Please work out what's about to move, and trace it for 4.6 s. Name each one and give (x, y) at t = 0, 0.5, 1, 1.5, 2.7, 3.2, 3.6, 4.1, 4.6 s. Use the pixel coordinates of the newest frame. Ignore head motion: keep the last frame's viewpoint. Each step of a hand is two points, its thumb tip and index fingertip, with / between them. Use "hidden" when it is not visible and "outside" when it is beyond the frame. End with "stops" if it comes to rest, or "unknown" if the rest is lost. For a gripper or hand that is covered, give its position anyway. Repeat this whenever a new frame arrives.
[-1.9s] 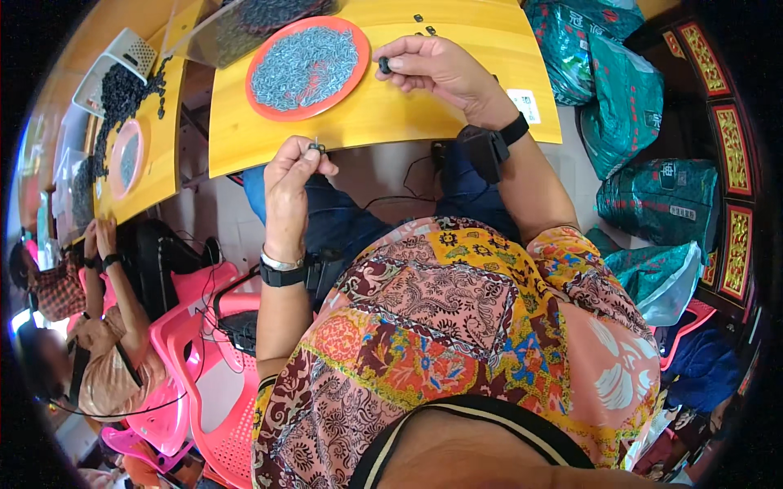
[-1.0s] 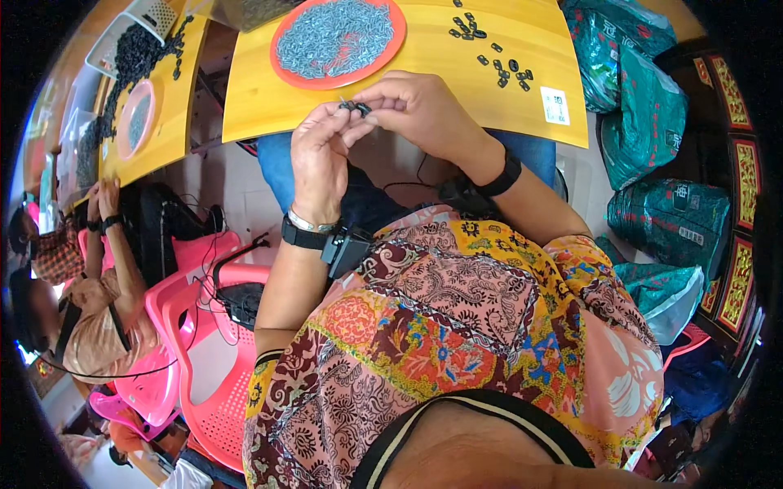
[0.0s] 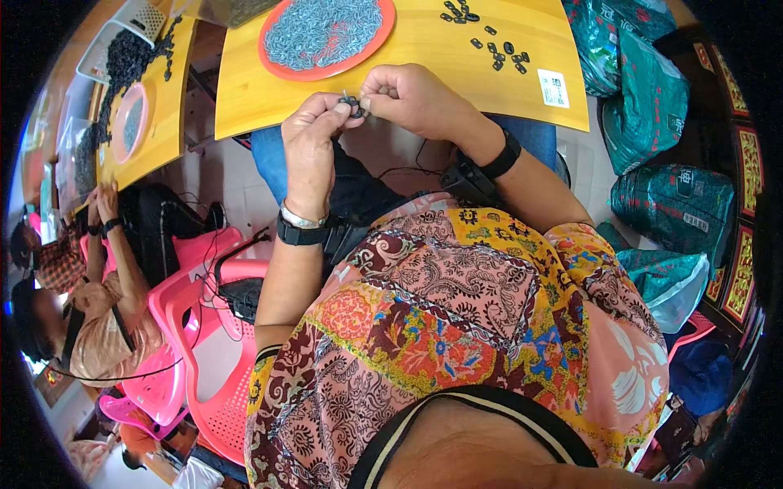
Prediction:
black oval plastic shell: (357, 109) (364, 83) (373, 69) (361, 49) (374, 67) (368, 79) (370, 62) (364, 72) (364, 73)
small black plastic insert: (346, 100) (353, 76) (367, 56) (346, 37) (343, 63) (338, 70) (360, 87) stops
left hand: (342, 108)/(353, 104) (348, 79)/(357, 76) (363, 63)/(374, 64) (338, 42)/(344, 44) (335, 69)/(344, 71) (330, 77)/(339, 75) (356, 89)/(363, 96) (357, 93)/(364, 101) (359, 94)/(365, 104)
right hand: (365, 103)/(368, 101) (376, 89)/(377, 86) (384, 74)/(383, 73) (412, 46)/(419, 48) (381, 69)/(370, 60) (377, 79)/(376, 78) (382, 61)/(373, 58) (376, 70)/(366, 68) (376, 72)/(366, 68)

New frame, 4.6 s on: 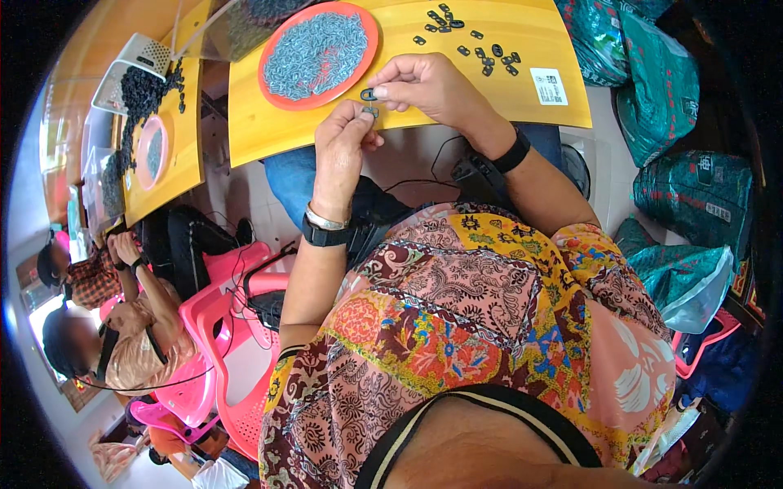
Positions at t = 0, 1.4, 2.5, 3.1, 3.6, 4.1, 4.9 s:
black oval plastic shell: (368, 94) (364, 100) (364, 107) (346, 59) hidden hidden hidden
small black plastic insert: (418, 39) (418, 39) (418, 39) (418, 39) (418, 39) (418, 39) (323, 110)
left hand: (366, 114)/(373, 123) (361, 112)/(354, 101) (363, 116)/(356, 111) (342, 113)/(339, 109) unknown
right hand: (378, 92)/(369, 89) (376, 115)/(362, 95) (380, 115)/(360, 100) (351, 65)/(340, 53) outside (430, 23)/(430, 15) (349, 100)/(334, 95)

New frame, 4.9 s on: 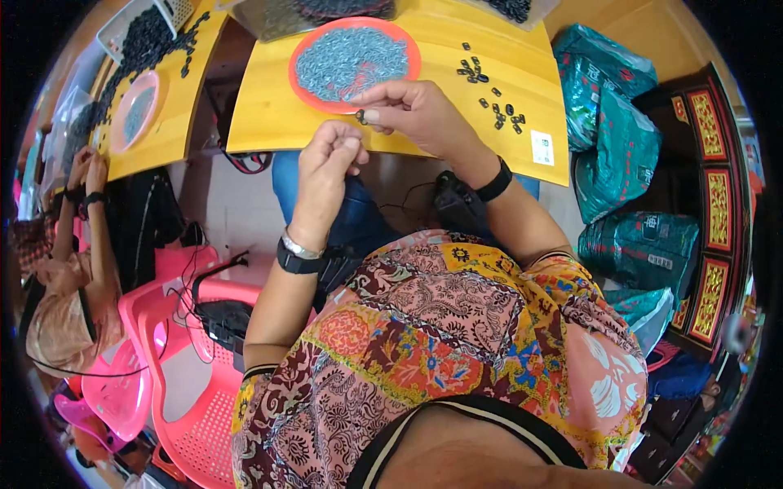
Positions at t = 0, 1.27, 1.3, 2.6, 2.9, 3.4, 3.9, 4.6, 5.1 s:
small black plastic insert: (361, 116) (353, 136) (353, 135) (338, 142) (343, 144) (340, 139) (338, 132) (343, 136) (336, 135)
left hand: (353, 139)/(358, 136) (348, 140)/(356, 149) (349, 140)/(356, 149) (337, 140)/(343, 146) (340, 142)/(345, 148) (337, 137)/(343, 142) (329, 131)/(336, 140) stops
right hand: (368, 116)/(354, 107) (362, 140)/(356, 133) (361, 140)/(356, 134) (367, 71)/(369, 71) (362, 84)/(361, 83) (363, 63)/(359, 61) (352, 108)/(351, 112) (346, 124)/(346, 129) (342, 126)/(341, 133)

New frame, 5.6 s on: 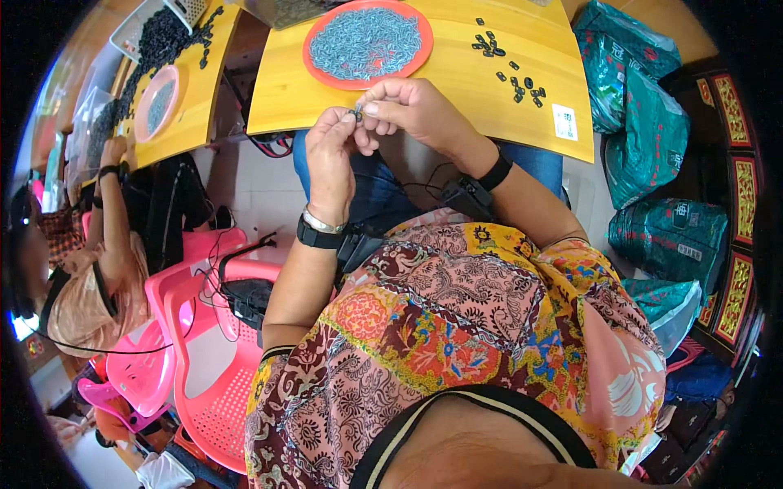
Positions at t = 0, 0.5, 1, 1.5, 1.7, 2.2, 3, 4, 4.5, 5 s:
left hand: (348, 116)/(358, 124) (357, 117)/(364, 124) (347, 117)/(355, 121) (338, 119)/(347, 123) (376, 113)/(376, 114) (422, 59)/(434, 52) (406, 44)/(420, 45) (418, 44)/(428, 46) (420, 49)/(427, 55) (394, 101)/(400, 107)
right hand: (369, 106)/(363, 111) (370, 111)/(369, 117) (379, 42)/(388, 41) (480, 19)/(486, 24) (500, 28)/(508, 36) unknown

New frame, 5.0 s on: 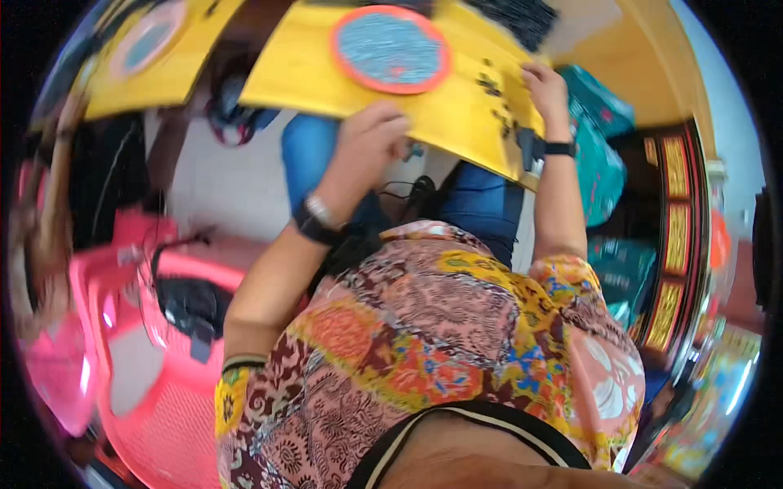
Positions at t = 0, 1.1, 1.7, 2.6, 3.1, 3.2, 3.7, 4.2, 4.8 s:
small black plastic insert: hidden (366, 116) (365, 121) (385, 119) (379, 120) (379, 119) (370, 120) (371, 123) (378, 127)
black oval plastic shell: hidden hidden (472, 77) (397, 118) (389, 120) (394, 118) (398, 114) (400, 113) (394, 116)
left hand: (410, 124)/(412, 131) (364, 114)/(368, 123) (361, 119)/(367, 127) (380, 116)/(387, 122) (372, 116)/(378, 123) (372, 116)/(379, 122) (363, 117)/(371, 123) (367, 120)/(371, 130) (374, 124)/(375, 135)
right hand: (529, 76)/(530, 70) (477, 84)/(474, 81) (479, 79)/(470, 72) (408, 127)/(397, 106) (397, 127)/(385, 110) (399, 125)/(388, 109) (406, 116)/(397, 107) (415, 114)/(399, 106) (404, 118)/(393, 107)

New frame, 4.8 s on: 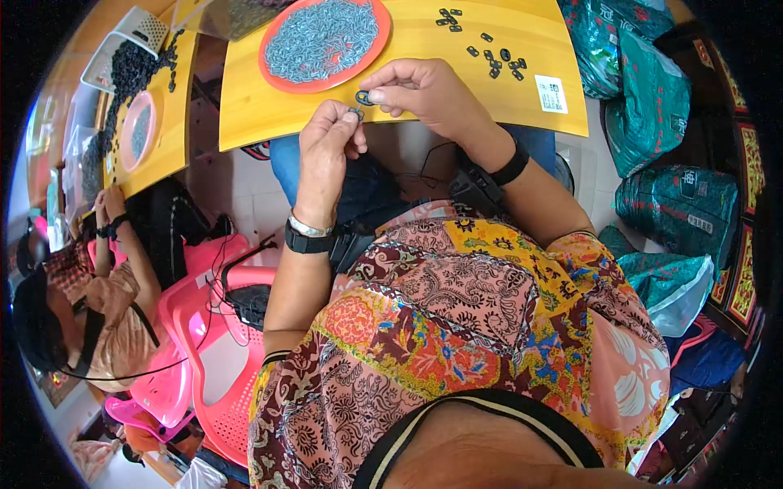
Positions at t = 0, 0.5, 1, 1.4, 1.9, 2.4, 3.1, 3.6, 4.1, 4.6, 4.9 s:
black oval plastic shell: (365, 98) (362, 103) (354, 104) (357, 100) (356, 102) (356, 111) (359, 115) (362, 116) (362, 113) (367, 113) (372, 109)
right hand: (374, 95)/(362, 89) (371, 101)/(359, 95) (363, 121)/(352, 102) (368, 113)/(353, 94) (368, 120)/(348, 96) (369, 126)/(348, 104) (375, 125)/(355, 104) (376, 123)/(357, 105) (377, 128)/(351, 106) (377, 128)/(355, 106) (380, 116)/(358, 97)

